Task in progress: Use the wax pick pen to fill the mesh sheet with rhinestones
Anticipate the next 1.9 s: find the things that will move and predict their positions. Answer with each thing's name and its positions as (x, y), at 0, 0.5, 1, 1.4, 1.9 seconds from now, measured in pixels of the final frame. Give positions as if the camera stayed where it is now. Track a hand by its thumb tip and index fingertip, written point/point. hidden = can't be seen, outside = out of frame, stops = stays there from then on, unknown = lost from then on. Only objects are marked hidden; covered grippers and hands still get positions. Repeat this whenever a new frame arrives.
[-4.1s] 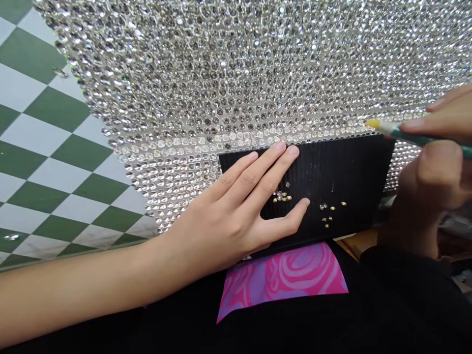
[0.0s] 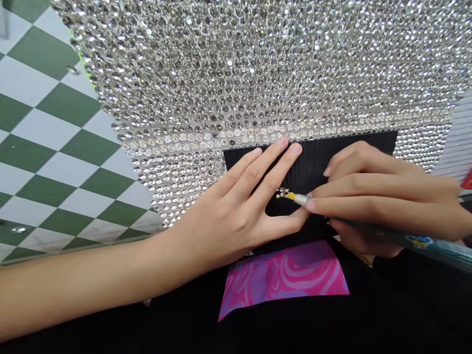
green wax pick pen with yellow tip: hidden hidden (435, 131) (434, 132) (396, 219)
left hand: (279, 214)/(305, 201) (279, 215)/(309, 199) (278, 213)/(313, 197) stops

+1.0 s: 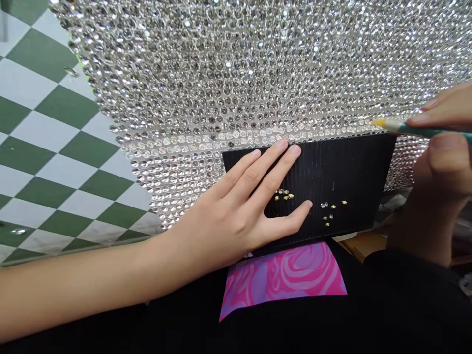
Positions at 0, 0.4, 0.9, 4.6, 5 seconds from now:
green wax pick pen with yellow tip: (435, 133) (434, 133) (395, 222) (433, 130) (406, 209)
right hand: (431, 129)/(419, 113) (410, 127)/(399, 112) (350, 216)/(329, 202) (441, 123)/(422, 112) (363, 210)/(349, 194)

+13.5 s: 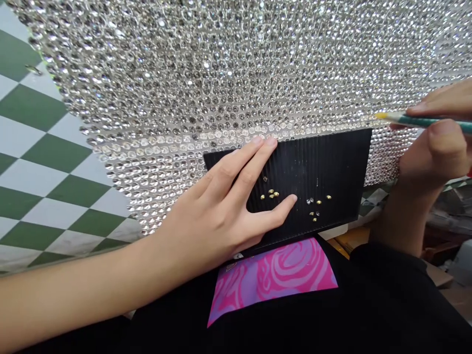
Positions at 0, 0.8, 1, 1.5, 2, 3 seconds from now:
green wax pick pen with yellow tip: (431, 123) (424, 125) (416, 149) (366, 216) (358, 221) (373, 191)
left hand: (263, 215)/(294, 196) (262, 214)/(294, 196) (262, 216)/(295, 197) (260, 210)/(303, 199) (261, 210)/(308, 197) (259, 211)/(301, 201)
right hand: (440, 120)/(427, 109) (421, 123)/(410, 108) (410, 147)/(385, 126) (311, 212)/(301, 205) (302, 217)/(290, 211) (333, 187)/(313, 182)

